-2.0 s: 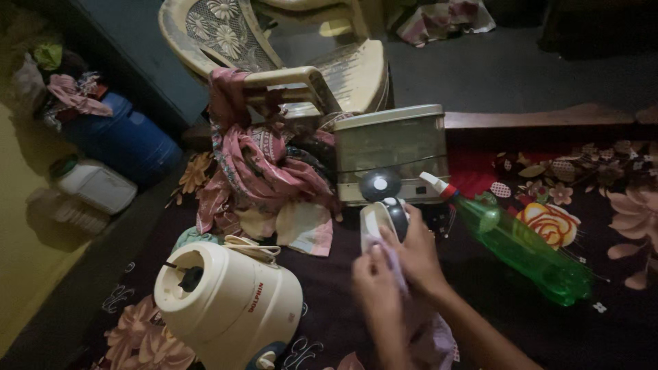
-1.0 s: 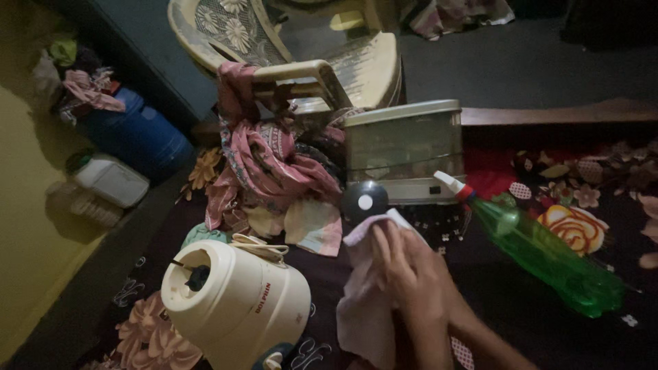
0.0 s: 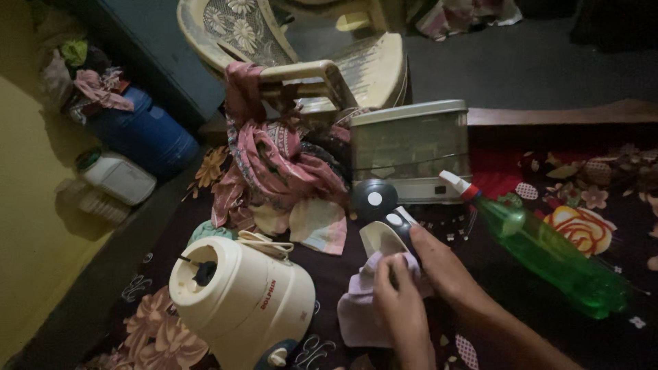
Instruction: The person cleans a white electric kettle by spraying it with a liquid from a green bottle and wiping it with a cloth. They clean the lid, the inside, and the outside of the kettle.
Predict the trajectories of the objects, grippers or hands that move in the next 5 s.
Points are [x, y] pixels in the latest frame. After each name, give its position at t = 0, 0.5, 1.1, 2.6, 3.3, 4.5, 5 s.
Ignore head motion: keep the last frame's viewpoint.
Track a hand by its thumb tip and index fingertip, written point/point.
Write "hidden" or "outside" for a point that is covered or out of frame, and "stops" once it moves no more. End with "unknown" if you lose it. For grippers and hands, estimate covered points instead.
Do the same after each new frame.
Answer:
white electric kettle: [389, 245] [398, 260] [402, 278] [406, 243] [387, 262] [422, 255] [428, 255]
light purple cloth: [363, 303] [361, 306] [377, 306] [398, 273] [368, 340] [439, 340] [439, 340]
green spray bottle: [545, 251] [545, 251] [545, 251] [545, 251] [545, 251] [555, 253] [579, 263]
left hand: [395, 254]/[406, 256] [370, 247]/[370, 252] [345, 231]/[362, 230] [412, 245]/[409, 256] [434, 318]/[386, 292] [411, 217]/[387, 215] [413, 213]/[393, 210]
right hand: [416, 230]/[400, 234] [408, 258]/[401, 234] [427, 251]/[420, 243] [433, 245]/[417, 232] [406, 236]/[389, 233] [447, 210]/[455, 188] [464, 226]/[476, 210]

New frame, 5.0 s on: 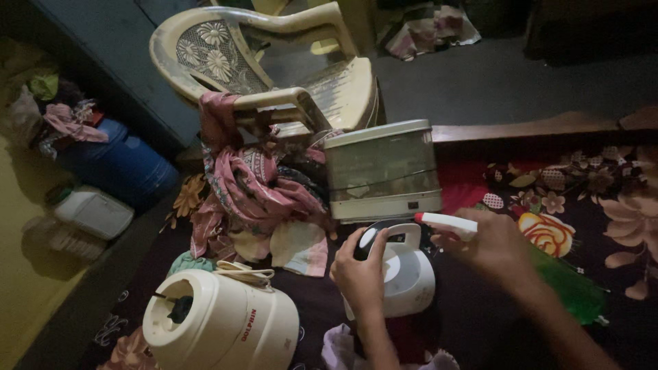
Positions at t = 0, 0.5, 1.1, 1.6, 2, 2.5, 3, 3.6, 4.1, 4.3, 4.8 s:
white electric kettle: [401, 272] [394, 279] [392, 280] [385, 281] [386, 280] [388, 284] [382, 282] [379, 282] stops
green spray bottle: [540, 272] [539, 280] [507, 286] [515, 280] [526, 279] [537, 286] [548, 297] [561, 307] [529, 309] [518, 306] [507, 315]
left hand: [383, 232]/[365, 229] [370, 239]/[354, 238] [368, 240]/[352, 239] [359, 247]/[345, 245] [359, 248]/[343, 246] [360, 253]/[343, 251] [352, 252]/[336, 251] [347, 250]/[332, 251] stops
right hand: [434, 241]/[444, 225] [429, 251]/[433, 240] [403, 280]/[396, 240] [413, 267]/[407, 222] [419, 263]/[414, 211] [423, 259]/[426, 200] [433, 268]/[432, 217] [439, 283]/[436, 223] [413, 294]/[413, 222] [407, 294]/[406, 231] [401, 320]/[389, 251]

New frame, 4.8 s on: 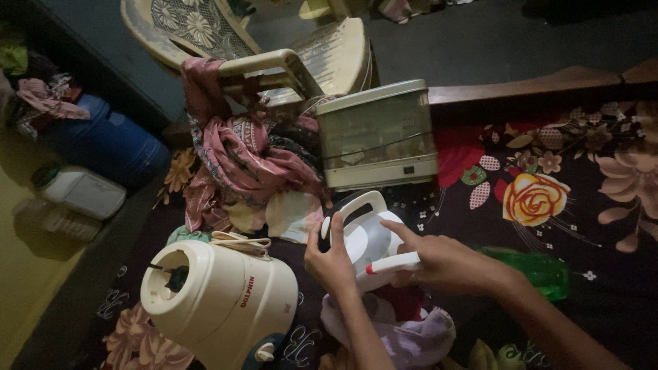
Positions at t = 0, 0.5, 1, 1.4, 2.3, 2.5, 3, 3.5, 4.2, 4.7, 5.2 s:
white electric kettle: [370, 243] [373, 246] [378, 247] [379, 246] [357, 243] [368, 236] [373, 234] [370, 240] [378, 228] [373, 231] [384, 224]
light purple cloth: [394, 329] [394, 329] [394, 329] [394, 329] [335, 245] [322, 239] [307, 229] [360, 238] [380, 275] [389, 268] [392, 272]
green spray bottle: [499, 270] [533, 219] [533, 253] [528, 240] stops
left hand: [338, 215]/[323, 219] [339, 216]/[325, 221] [345, 216]/[333, 218] [348, 214]/[336, 217] [319, 213]/[333, 220] [313, 214]/[334, 227] [314, 202]/[334, 214] [348, 194]/[344, 201] [357, 193]/[348, 199] [348, 193]/[341, 200] [376, 183]/[361, 191]
right hand: [394, 280]/[383, 215] [461, 172]/[474, 127] [483, 199]/[497, 166] [432, 267]/[453, 256] [343, 242]/[345, 230] [332, 207]/[337, 197] [326, 216]/[321, 202] [368, 212]/[384, 186] [375, 230]/[378, 212] [382, 225]/[378, 209] [385, 231]/[386, 215]

